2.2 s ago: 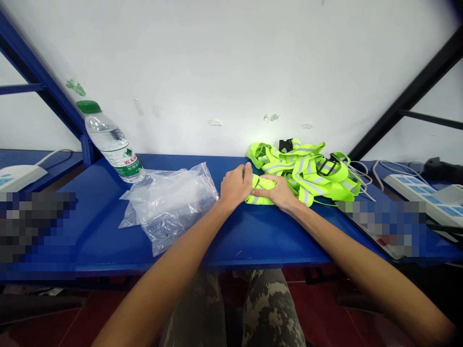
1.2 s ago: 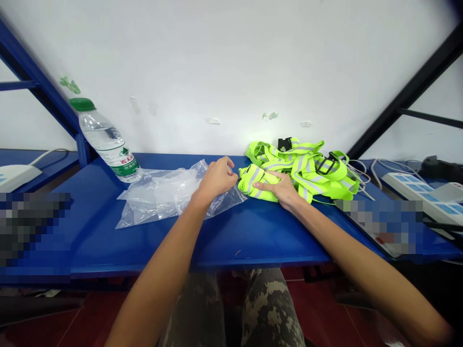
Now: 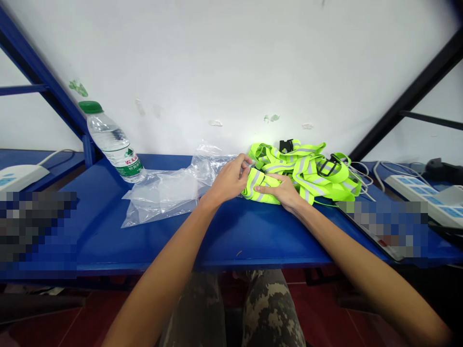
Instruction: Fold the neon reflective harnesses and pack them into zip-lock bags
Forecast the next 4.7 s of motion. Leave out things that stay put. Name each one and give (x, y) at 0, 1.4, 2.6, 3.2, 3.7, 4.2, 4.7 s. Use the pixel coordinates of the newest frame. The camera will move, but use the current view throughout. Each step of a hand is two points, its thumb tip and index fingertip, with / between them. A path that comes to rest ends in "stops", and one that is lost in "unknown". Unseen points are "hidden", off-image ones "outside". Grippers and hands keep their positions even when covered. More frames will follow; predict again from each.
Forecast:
folded neon reflective harness: (262, 186) (262, 175) (253, 173) (253, 172) (254, 170) stops
clear zip-lock bag: (217, 169) (243, 160) (247, 171) (251, 172) (254, 171) stops
left hand: (248, 169)/(253, 166) (281, 202)/(275, 179) (255, 185)/(255, 174) (252, 185)/(253, 176) (256, 186)/(253, 183) (248, 188)/(253, 187) (263, 185)/(257, 181)
right hand: (257, 191)/(257, 180) (264, 180)/(268, 176) (263, 181)/(267, 174) (260, 183)/(267, 177) (261, 179)/(264, 171) (266, 177)/(265, 176) (265, 180)/(270, 178)

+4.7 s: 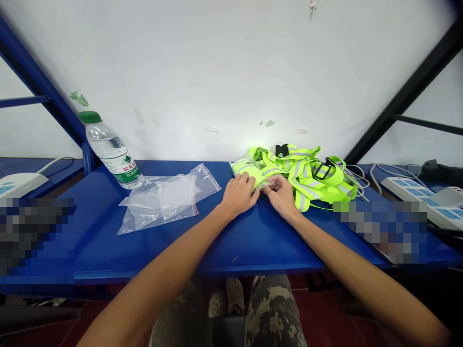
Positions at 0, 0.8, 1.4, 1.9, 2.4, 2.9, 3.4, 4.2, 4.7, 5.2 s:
folded neon reflective harness: (247, 173) (247, 172) (246, 173) (244, 172) (244, 178) (245, 184) (245, 187) (247, 190) (249, 193) (250, 193)
clear zip-lock bag: (247, 173) (247, 174) (247, 177) (244, 172) (244, 175) (245, 181) (245, 184) (247, 187) (249, 190) (250, 190)
left hand: (259, 189)/(253, 185) (252, 189)/(249, 190) (245, 192)/(244, 192) (238, 175)/(235, 170) (255, 159)/(251, 157) (255, 158)/(253, 160) (254, 160)/(253, 164) (256, 162)/(257, 164) (255, 161)/(256, 168) (254, 159)/(256, 167)
right hand: (261, 185)/(267, 182) (259, 187)/(265, 189) (263, 192)/(254, 187) (261, 173)/(257, 174) (266, 164)/(267, 165) (267, 165)/(268, 168) (263, 168)/(264, 170) (260, 169)/(259, 173) stops

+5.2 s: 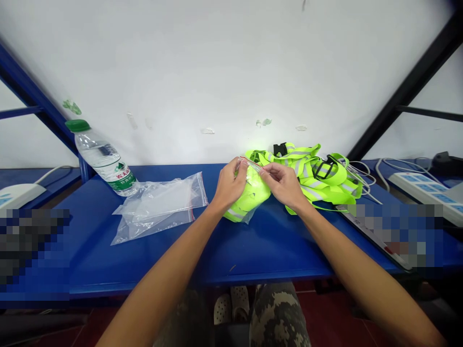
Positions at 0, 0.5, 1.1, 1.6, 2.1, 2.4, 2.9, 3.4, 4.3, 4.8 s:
folded neon reflective harness: (247, 197) (250, 198) (253, 200) (244, 196) (249, 197) (250, 198) (246, 200) (244, 201) (244, 206) (241, 201)
clear zip-lock bag: (247, 194) (250, 195) (253, 197) (244, 194) (249, 195) (250, 197) (246, 198) (244, 199) (244, 204) (241, 199)
left hand: (249, 161)/(252, 169) (253, 165)/(256, 169) (257, 169)/(259, 170) (242, 166)/(245, 169) (255, 167)/(251, 168) (257, 170)/(257, 171) (253, 168)/(254, 172) (258, 173)/(256, 174) (256, 176)/(257, 177) (247, 171)/(247, 172)
right hand: (258, 173)/(260, 177) (258, 174)/(261, 176) (258, 174)/(260, 169) (261, 172)/(265, 169) (261, 172)/(270, 163) (260, 172)/(266, 164) (259, 173)/(264, 169) (258, 173)/(265, 169) (256, 178)/(267, 167) (260, 176)/(270, 163)

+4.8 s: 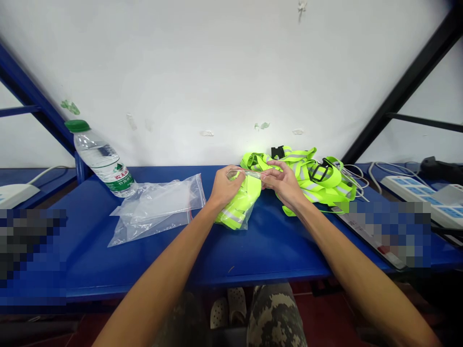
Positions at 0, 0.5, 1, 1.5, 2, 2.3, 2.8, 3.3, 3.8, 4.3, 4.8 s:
right hand: (259, 178)/(269, 165) (259, 176)/(263, 174) (257, 175)/(258, 179) (255, 178)/(256, 181) (254, 180)/(256, 180) (255, 179)/(255, 180) (255, 179)/(256, 180) (257, 176)/(258, 178) (258, 177)/(258, 178) (258, 175)/(262, 184) (252, 180)/(256, 189)

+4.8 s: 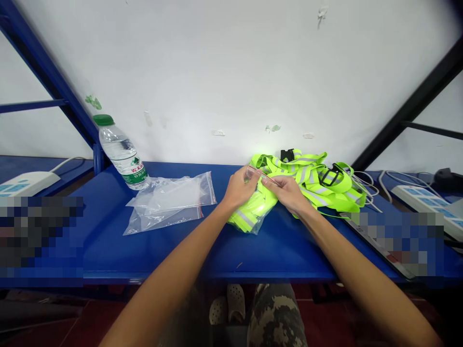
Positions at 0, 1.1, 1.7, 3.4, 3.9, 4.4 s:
folded neon reflective harness: (253, 205) (261, 194) (237, 165) (223, 169) stops
clear zip-lock bag: (253, 203) (261, 191) (237, 164) (223, 169) stops
neon reflective harness with black buckle: (289, 167) (289, 167) (289, 167) (269, 176) (245, 134) (254, 181)
left hand: (260, 169)/(257, 176) (255, 176)/(254, 186) (229, 171)/(228, 170) (261, 184)/(256, 180) (218, 152)/(235, 159) (236, 166)/(228, 154)
right hand: (263, 180)/(265, 188) (258, 186)/(262, 190) (246, 172)/(251, 164) (273, 154)/(284, 152) (280, 75)/(278, 96) (283, 158)/(280, 162)

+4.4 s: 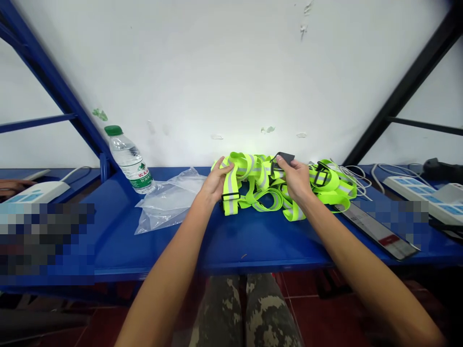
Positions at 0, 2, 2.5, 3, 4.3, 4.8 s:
neon reflective harness with black buckle: (253, 178) (268, 149) (254, 165) (243, 183) (266, 153) (263, 149)
left hand: (236, 165)/(228, 156) (249, 176)/(247, 159) (202, 146)/(211, 149) (209, 155)/(206, 157) (208, 158)/(210, 161) unknown
right hand: (278, 156)/(276, 160) (286, 107)/(287, 106) (303, 97)/(302, 105) (259, 205)/(241, 188) (298, 102)/(300, 97) (324, 72)/(317, 53)

